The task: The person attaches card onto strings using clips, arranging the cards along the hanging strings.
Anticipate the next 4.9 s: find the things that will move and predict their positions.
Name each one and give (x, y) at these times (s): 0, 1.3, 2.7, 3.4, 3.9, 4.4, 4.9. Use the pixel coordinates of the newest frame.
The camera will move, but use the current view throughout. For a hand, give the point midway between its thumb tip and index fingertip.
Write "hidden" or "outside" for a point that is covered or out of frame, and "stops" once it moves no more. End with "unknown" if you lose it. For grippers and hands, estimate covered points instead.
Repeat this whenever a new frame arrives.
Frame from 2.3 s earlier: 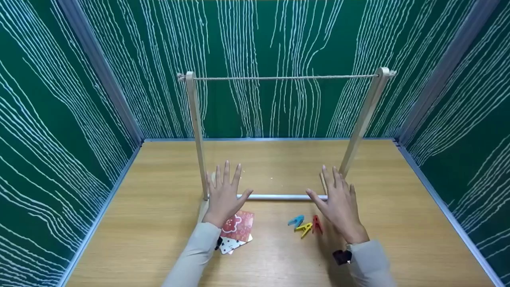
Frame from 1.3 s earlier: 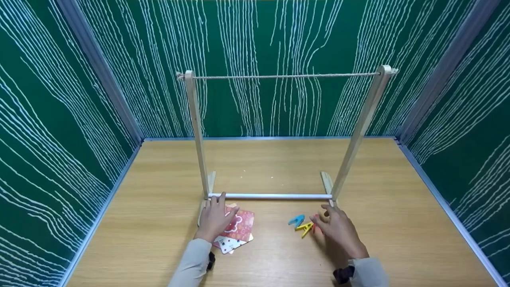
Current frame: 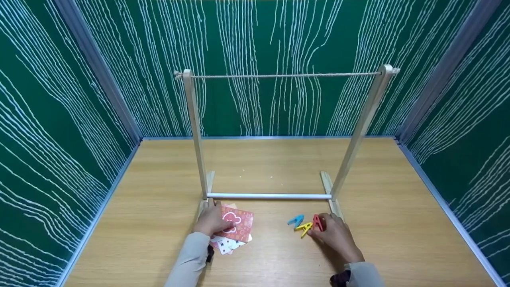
red bear card: (237, 223) (236, 223) (235, 221) (242, 218) (245, 219) (250, 215) (261, 200)
red clothespin: (317, 222) (318, 222) (321, 215) (324, 213) (323, 212) (323, 209) (325, 200)
left hand: (236, 211) (235, 209) (233, 203) (244, 196) (247, 199) (253, 197) (259, 182)
right hand: (323, 223) (326, 222) (330, 214) (334, 209) (334, 207) (333, 203) (335, 192)

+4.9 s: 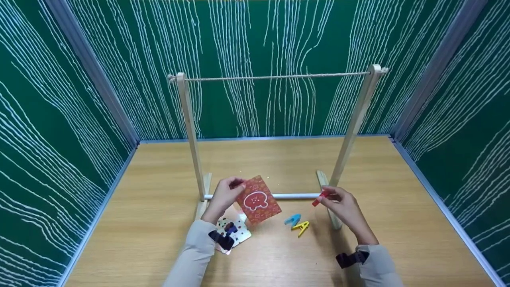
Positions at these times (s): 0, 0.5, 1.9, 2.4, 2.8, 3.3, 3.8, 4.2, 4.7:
red bear card: (257, 200) (269, 184) (299, 145) (309, 125) (315, 114) (320, 106) (322, 103) stops
red clothespin: (320, 199) (324, 177) (328, 125) (334, 100) (344, 83) (349, 73) (350, 68) (344, 69) (339, 74)
left hand: (256, 182) (271, 167) (296, 122) (304, 104) (309, 91) (313, 83) stops
right hand: (331, 190) (335, 168) (343, 119) (350, 94) (362, 78) (370, 66) (369, 60) (362, 60) (357, 62)

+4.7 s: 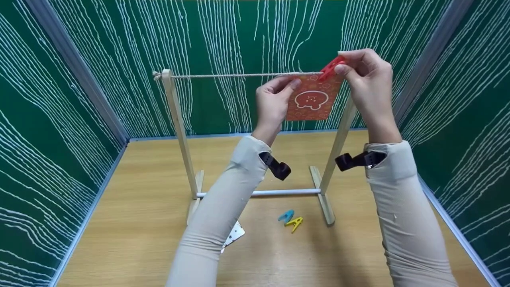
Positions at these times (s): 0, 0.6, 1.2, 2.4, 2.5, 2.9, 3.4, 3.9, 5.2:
left hand: (308, 76) (308, 78) (308, 80) (290, 82) (287, 85) (275, 95) (257, 116) (246, 138) (225, 189)
right hand: (349, 56) (341, 59) (335, 62) (345, 66) (345, 69) (344, 84) (335, 109) (324, 140) (300, 202)

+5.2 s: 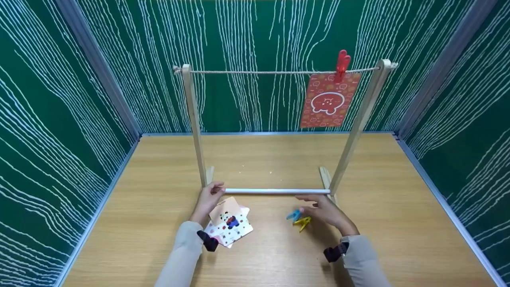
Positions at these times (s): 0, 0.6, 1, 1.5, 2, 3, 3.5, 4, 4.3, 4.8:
left hand: (234, 185) (225, 198) (226, 204) (227, 208) stops
right hand: (309, 201) (304, 211) (301, 212) (301, 213) (300, 215) (299, 218) (298, 218) (297, 220) (297, 219) (296, 209)

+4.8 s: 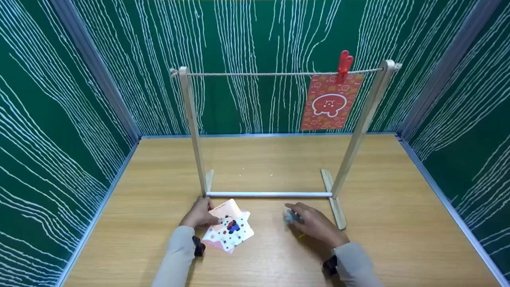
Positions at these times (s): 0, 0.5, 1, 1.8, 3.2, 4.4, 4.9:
peach and white panda card: (230, 224) (230, 223) (232, 221) (235, 208) (257, 173) (270, 136) (274, 124)
blue clothespin: (291, 215) (296, 209) (302, 199) (304, 189) (305, 160) (306, 119) (306, 107)
left hand: (227, 214) (226, 212) (228, 204) (237, 184) (253, 154) (265, 115) (269, 103)
right hand: (298, 212) (302, 205) (309, 196) (313, 182) (316, 153) (321, 110) (322, 97)

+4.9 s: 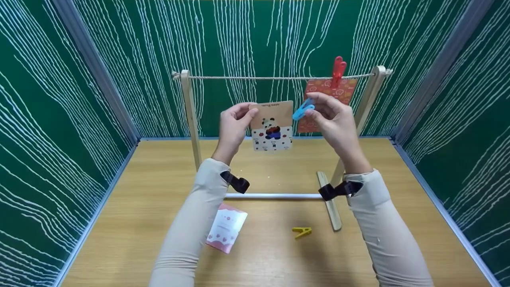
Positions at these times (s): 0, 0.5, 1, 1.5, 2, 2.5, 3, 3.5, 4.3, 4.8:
peach and white panda card: (272, 126) (275, 115) (278, 111) (279, 108) stops
blue clothespin: (303, 110) (304, 95) (304, 83) (303, 77) (299, 73) (291, 74) (286, 77) stops
left hand: (267, 105) (270, 95) (273, 88) (274, 85) (275, 83) (276, 82) (276, 83) (275, 86) (266, 88) (263, 102)
right hand: (317, 101) (319, 87) (321, 77) (322, 69) (316, 64) (307, 62) (299, 65) (294, 69) (298, 69) (301, 84)

